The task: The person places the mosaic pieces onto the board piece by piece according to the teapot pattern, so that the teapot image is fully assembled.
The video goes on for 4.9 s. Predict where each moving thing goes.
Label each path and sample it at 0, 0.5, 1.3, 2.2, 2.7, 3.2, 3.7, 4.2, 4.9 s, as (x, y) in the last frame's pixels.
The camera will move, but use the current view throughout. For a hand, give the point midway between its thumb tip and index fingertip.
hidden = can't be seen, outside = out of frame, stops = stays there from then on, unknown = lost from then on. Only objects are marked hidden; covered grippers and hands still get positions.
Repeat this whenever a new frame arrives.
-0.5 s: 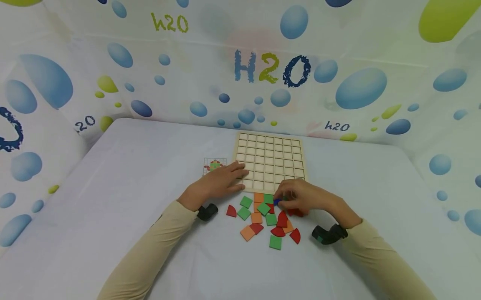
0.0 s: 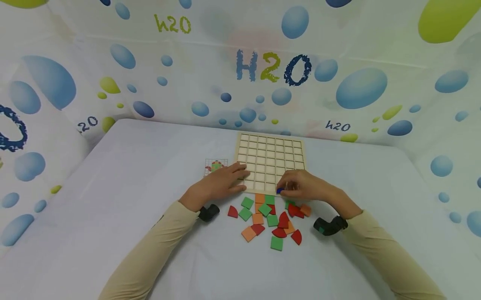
blue semicircle mosaic piece: (280, 191) (277, 174) (272, 148) (271, 139) stops
right hand: (274, 193) (272, 175) (268, 150) (266, 140) (266, 139) (267, 140) (267, 140) (267, 144) (268, 153)

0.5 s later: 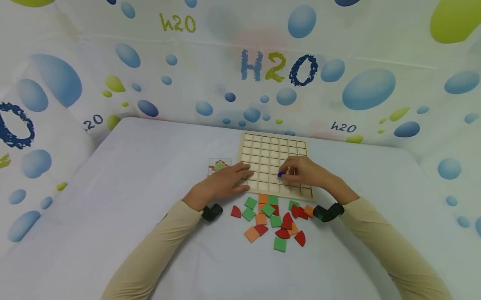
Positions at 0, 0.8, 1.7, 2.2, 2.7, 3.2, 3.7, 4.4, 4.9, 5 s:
blue semicircle mosaic piece: (280, 175) (276, 149) (275, 139) stops
right hand: (275, 176) (272, 150) (270, 140) (270, 139) (271, 140) (271, 141) (271, 144) (272, 154) (265, 165) (263, 169)

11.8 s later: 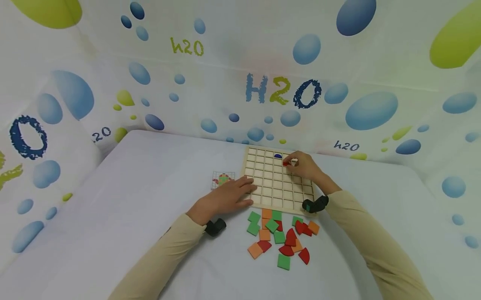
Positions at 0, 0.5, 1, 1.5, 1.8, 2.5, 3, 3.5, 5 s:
orange square mosaic piece: (267, 213) (267, 213) (267, 213) (267, 213) (267, 213) (267, 213) (267, 214) (272, 214) (277, 181)
right hand: (279, 164) (277, 168) (273, 179) (269, 193) (265, 204) (259, 213) (261, 212) (267, 210) (274, 178)

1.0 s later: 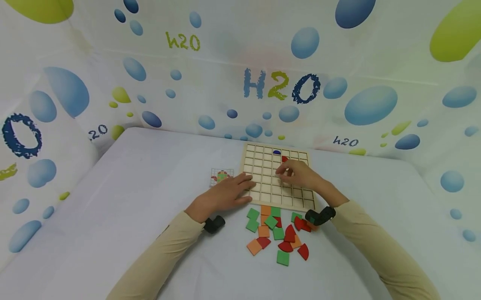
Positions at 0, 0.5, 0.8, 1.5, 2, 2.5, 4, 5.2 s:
orange square mosaic piece: (265, 210) (265, 210) (265, 210) (265, 210) (266, 211) (271, 210) (276, 178) (278, 159)
right hand: (272, 176) (268, 190) (264, 201) (258, 210) (260, 209) (266, 207) (273, 174) (274, 157)

